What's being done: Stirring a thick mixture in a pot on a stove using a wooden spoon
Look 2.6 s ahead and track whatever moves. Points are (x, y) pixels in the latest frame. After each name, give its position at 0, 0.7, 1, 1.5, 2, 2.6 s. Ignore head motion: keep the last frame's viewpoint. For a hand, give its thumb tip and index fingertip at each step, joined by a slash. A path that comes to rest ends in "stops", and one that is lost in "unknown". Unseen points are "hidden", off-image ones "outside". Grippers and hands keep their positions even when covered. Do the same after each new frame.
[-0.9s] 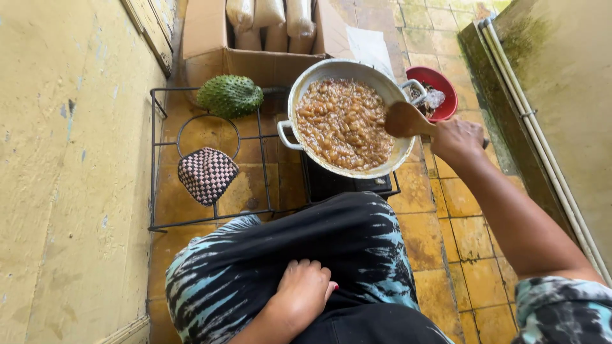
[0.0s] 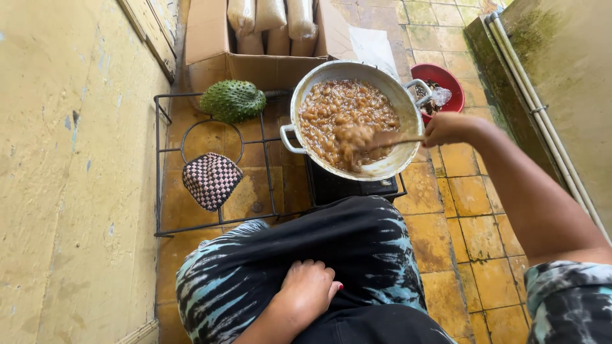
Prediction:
wooden spoon: (398, 141) (387, 143) (411, 153) (363, 167) (404, 158) (333, 147)
left hand: (341, 286)/(325, 284) (341, 283)/(326, 282) (343, 281)/(327, 281) (339, 277)/(322, 281) (340, 278)/(324, 281) (328, 279)/(312, 282)
right hand: (427, 148)/(433, 151) (419, 158)/(414, 163) (451, 160)/(454, 165) (391, 185)/(398, 189) (423, 171)/(429, 179) (336, 159)/(338, 165)

